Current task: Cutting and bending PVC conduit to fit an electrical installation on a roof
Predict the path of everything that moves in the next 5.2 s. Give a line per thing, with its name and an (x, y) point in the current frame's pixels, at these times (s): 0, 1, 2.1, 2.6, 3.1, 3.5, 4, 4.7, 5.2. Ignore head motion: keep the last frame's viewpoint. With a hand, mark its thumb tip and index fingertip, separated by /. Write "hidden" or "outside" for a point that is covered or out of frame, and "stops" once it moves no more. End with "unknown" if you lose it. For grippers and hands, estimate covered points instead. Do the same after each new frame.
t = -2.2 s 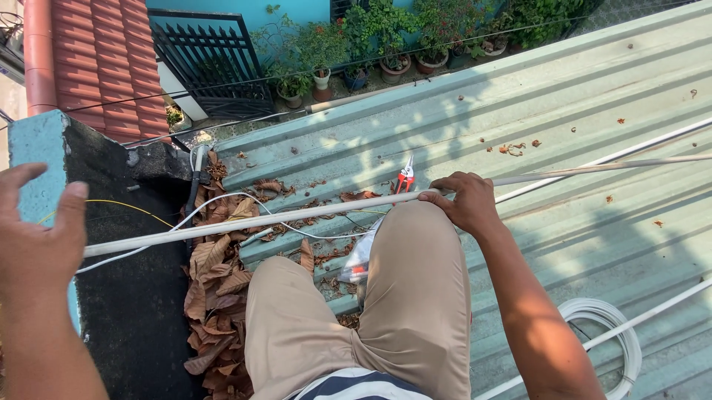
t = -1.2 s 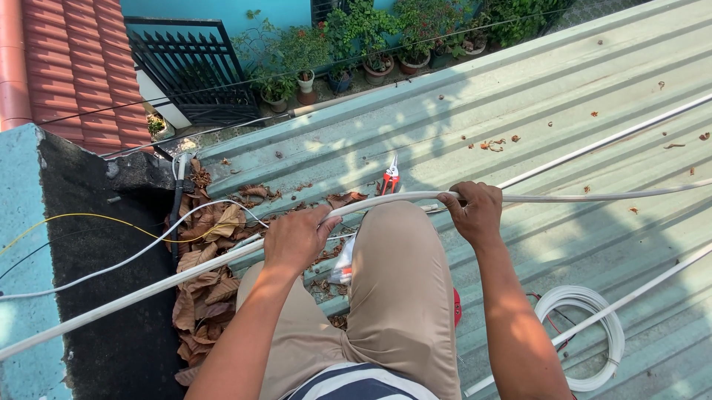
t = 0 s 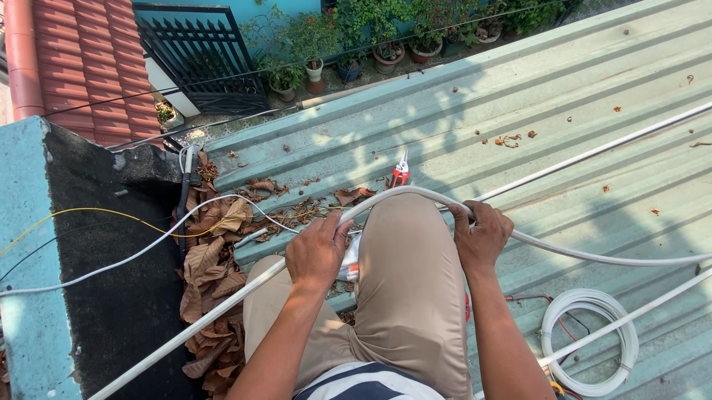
white PVC conduit pipe: (409, 190) (421, 190) (419, 183) (435, 218) (397, 211) (383, 164) (382, 166) (372, 159) (378, 154)
left hand: (349, 223)/(339, 218) (331, 219)/(312, 218) (343, 217)/(326, 221) (322, 235)/(300, 224) (268, 267)/(253, 264) (268, 253)/(251, 251) (278, 251)/(263, 253) (279, 243)/(264, 246) (290, 239)/(276, 245)
right hand: (446, 204)/(461, 207) (542, 211)/(575, 237) (500, 286)/(503, 306) (528, 283)/(520, 312) (484, 287)/(482, 321) (447, 269)/(435, 300) (443, 268)/(435, 301) (411, 266)/(400, 297) (404, 266)/(389, 298)

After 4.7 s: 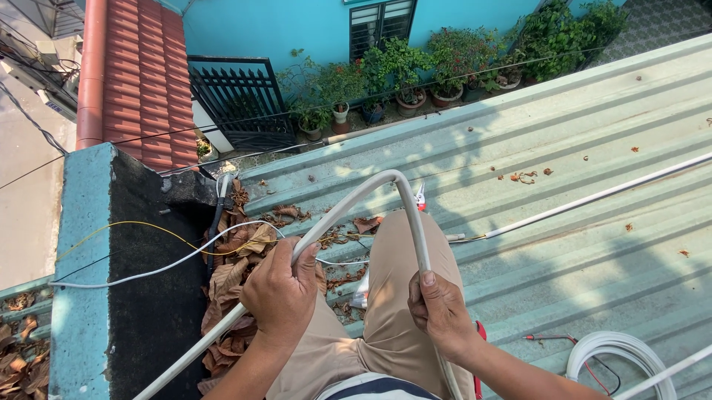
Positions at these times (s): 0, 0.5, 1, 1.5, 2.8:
white PVC conduit pipe: (394, 176) (399, 172) (399, 172) (372, 193) (379, 168)
left hand: (310, 243)/(298, 246) (320, 241)/(308, 246) (322, 242)/(307, 250) (283, 252)/(270, 249) (319, 217)/(309, 221)
right hand: (427, 274)/(416, 304) (421, 274)/(406, 304) (421, 275)/(406, 304) (459, 264)/(464, 298) (377, 162)/(378, 166)

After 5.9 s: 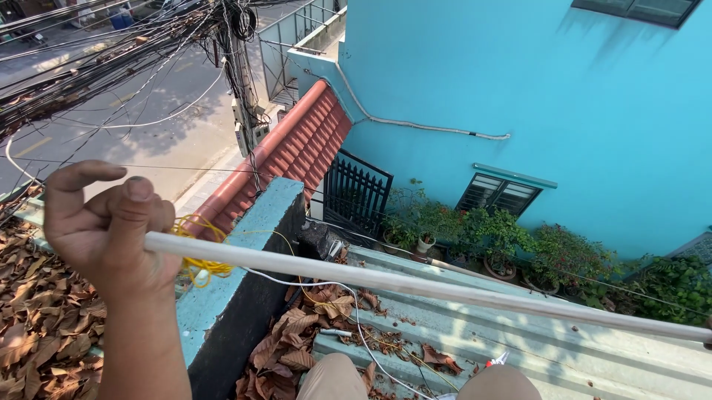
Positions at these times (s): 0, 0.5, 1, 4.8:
white PVC conduit pipe: (445, 291) (548, 347) (564, 373) outside

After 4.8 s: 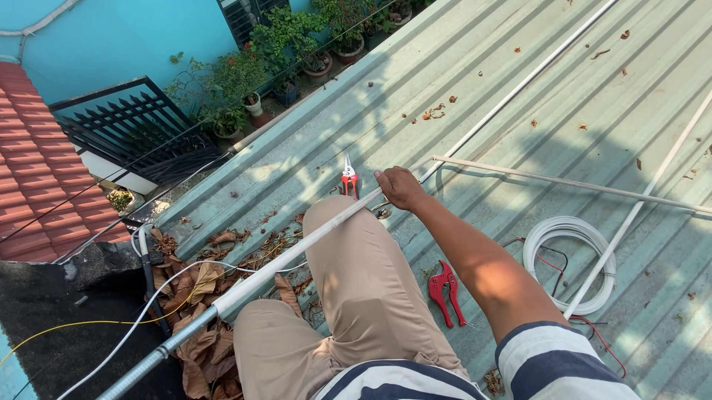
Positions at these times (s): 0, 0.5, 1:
white PVC conduit pipe: (436, 161) (435, 160) (450, 136)
right hand: (376, 170)/(387, 191) (369, 163)/(374, 172) (324, 366)/(284, 317)

